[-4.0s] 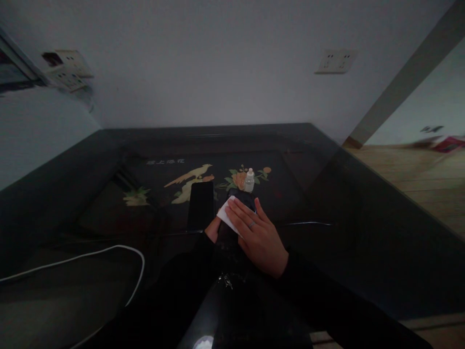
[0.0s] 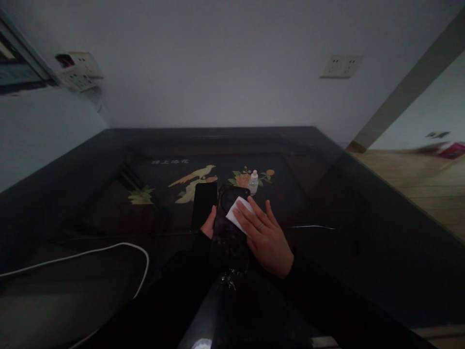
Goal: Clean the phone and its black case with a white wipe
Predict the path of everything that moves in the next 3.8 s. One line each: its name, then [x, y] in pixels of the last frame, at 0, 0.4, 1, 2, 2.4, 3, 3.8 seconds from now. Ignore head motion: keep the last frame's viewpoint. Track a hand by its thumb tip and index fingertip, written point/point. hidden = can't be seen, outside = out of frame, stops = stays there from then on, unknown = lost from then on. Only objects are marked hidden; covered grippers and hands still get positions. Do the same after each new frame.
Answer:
white wipe: [238, 213] [265, 199] [271, 205] [278, 202] [275, 205] [270, 212] [269, 212]
black phone case: [230, 230] [228, 225] [235, 229] [251, 216] stops
left hand: [215, 207]/[234, 202] [212, 203]/[239, 207] [235, 206]/[223, 194] [244, 199]/[232, 184] [224, 205]/[201, 185] [212, 203]/[187, 177] unknown
right hand: [253, 228]/[234, 209] [272, 206]/[264, 189] [277, 201]/[274, 197] [282, 200]/[279, 194] [279, 204]/[275, 197] [273, 208]/[268, 203] [275, 209]/[265, 203]

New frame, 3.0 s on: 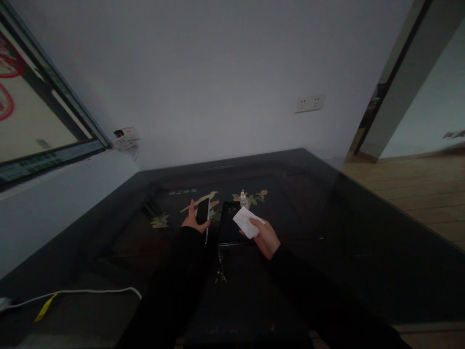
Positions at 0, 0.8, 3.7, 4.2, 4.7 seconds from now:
white wipe: [248, 222] [244, 221] [227, 223] [208, 252] [225, 225]
dark blue smartphone: [203, 218] hidden [221, 237] stops
right hand: [249, 218]/[246, 215] [247, 218]/[243, 215] [233, 238]/[221, 225] [215, 267]/[202, 252] [233, 237]/[223, 226]

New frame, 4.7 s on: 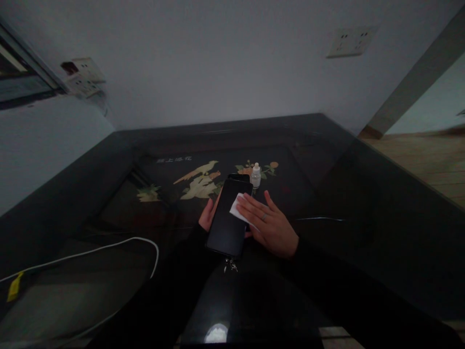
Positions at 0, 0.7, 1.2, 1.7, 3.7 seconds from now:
white wipe: [239, 207] [228, 241] [228, 240] [230, 240] [253, 197]
right hand: [251, 223]/[236, 208] [241, 254]/[222, 240] [241, 254]/[221, 240] [240, 257]/[221, 242] [262, 212]/[249, 195]

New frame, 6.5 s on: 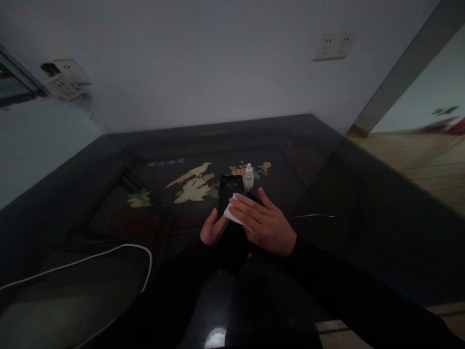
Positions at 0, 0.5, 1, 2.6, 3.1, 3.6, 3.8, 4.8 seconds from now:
white wipe: [235, 210] [238, 206] [225, 229] [210, 247] [217, 245] [221, 243] [227, 232] [228, 236]
dark blue smartphone: hidden [237, 236] [240, 235] [225, 219] [218, 213] [226, 214] stops
right hand: [245, 223]/[228, 210] [247, 222]/[229, 209] [240, 236]/[222, 222] [227, 265]/[204, 250] [234, 265]/[212, 249] [240, 256]/[218, 240] [243, 247]/[223, 233] [243, 252]/[223, 238]

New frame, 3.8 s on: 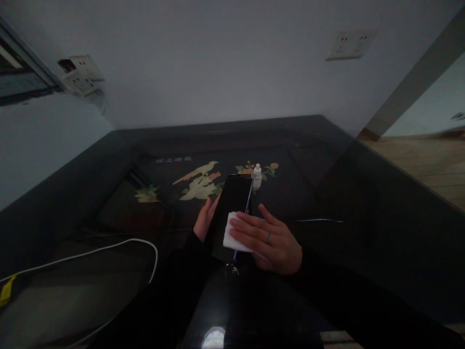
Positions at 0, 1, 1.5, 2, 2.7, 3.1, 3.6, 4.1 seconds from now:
white wipe: [235, 233] [237, 237] [242, 221] [262, 197] [261, 198] [257, 200] [243, 215] hidden
dark blue smartphone: [231, 215] [232, 214] [232, 218] [241, 233] [242, 236] [243, 243] [236, 243] [235, 215]
left hand: [213, 198]/[229, 192] [214, 200]/[228, 193] [216, 200]/[228, 194] [231, 213]/[242, 196] [234, 215]/[246, 199] [239, 223]/[251, 208] [226, 205]/[247, 208] [215, 197]/[222, 188]
right hand: [252, 249]/[231, 234] [252, 254]/[232, 239] [258, 234]/[238, 218] [273, 206]/[255, 191] [271, 205]/[253, 194] [266, 208]/[248, 197] [254, 228]/[235, 216] unknown

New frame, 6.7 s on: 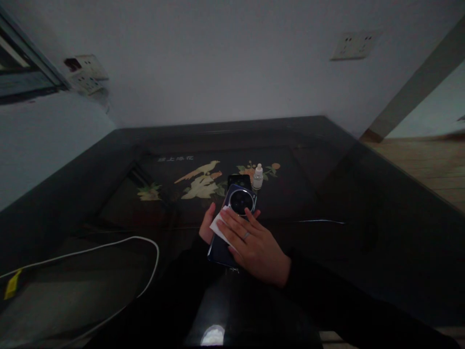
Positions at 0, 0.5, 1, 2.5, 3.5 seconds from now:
white wipe: [223, 226] [223, 230] [218, 235] [225, 253] [232, 258]
dark blue smartphone: [232, 225] [233, 226] [233, 227] hidden [210, 217]
right hand: [229, 247]/[216, 227] [230, 252]/[216, 231] [226, 258]/[211, 236] [239, 267]/[218, 251] [248, 284]/[222, 264]

